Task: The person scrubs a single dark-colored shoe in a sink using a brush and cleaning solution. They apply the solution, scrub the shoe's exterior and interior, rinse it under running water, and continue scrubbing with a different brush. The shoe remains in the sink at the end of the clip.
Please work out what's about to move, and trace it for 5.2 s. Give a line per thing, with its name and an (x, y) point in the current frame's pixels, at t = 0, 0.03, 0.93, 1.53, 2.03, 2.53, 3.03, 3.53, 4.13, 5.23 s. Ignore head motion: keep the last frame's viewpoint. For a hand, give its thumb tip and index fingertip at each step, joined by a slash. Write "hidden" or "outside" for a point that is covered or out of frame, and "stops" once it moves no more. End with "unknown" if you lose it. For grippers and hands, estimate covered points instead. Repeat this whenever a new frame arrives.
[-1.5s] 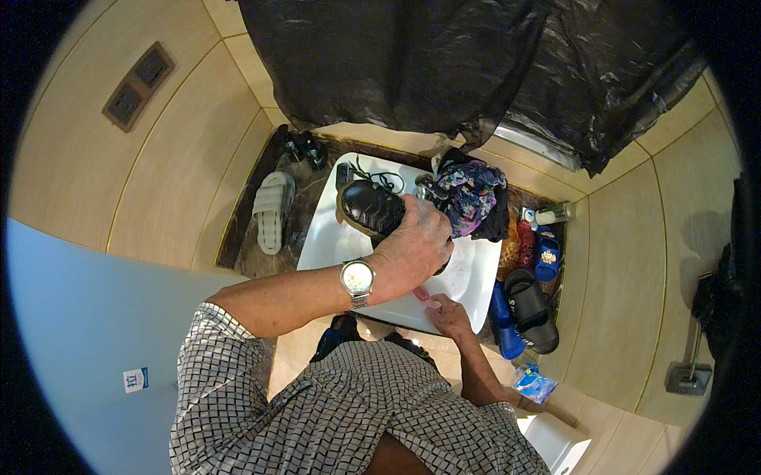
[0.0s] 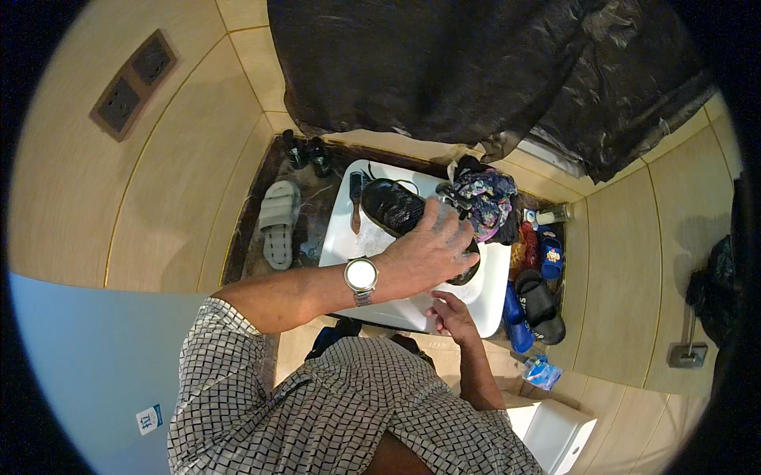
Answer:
dark green shoe: (407, 218) (407, 219) (423, 227) (440, 235) (373, 234) (392, 252) (379, 260) (383, 266) (397, 273) (404, 263)
pink scrub brush: (434, 298) (434, 298) (455, 293) (450, 277) (436, 262) (404, 258) (393, 265) (394, 273) (404, 266) (440, 234)
left hand: (447, 266)/(473, 250) (448, 266)/(474, 251) (463, 269)/(486, 257) (436, 258)/(458, 216) (338, 199)/(372, 198) (367, 218)/(395, 229) (357, 230)/(386, 237) (362, 237)/(389, 244) (386, 255)/(403, 258) (393, 255)/(407, 249)
right hand: (436, 299)/(432, 294) (439, 298)/(433, 293) (465, 296)/(454, 289) (466, 294)/(454, 283) (455, 293)/(445, 278) (406, 278)/(406, 254) (399, 285)/(395, 265) (403, 296)/(400, 279) (406, 284)/(406, 259) (450, 244)/(463, 205)

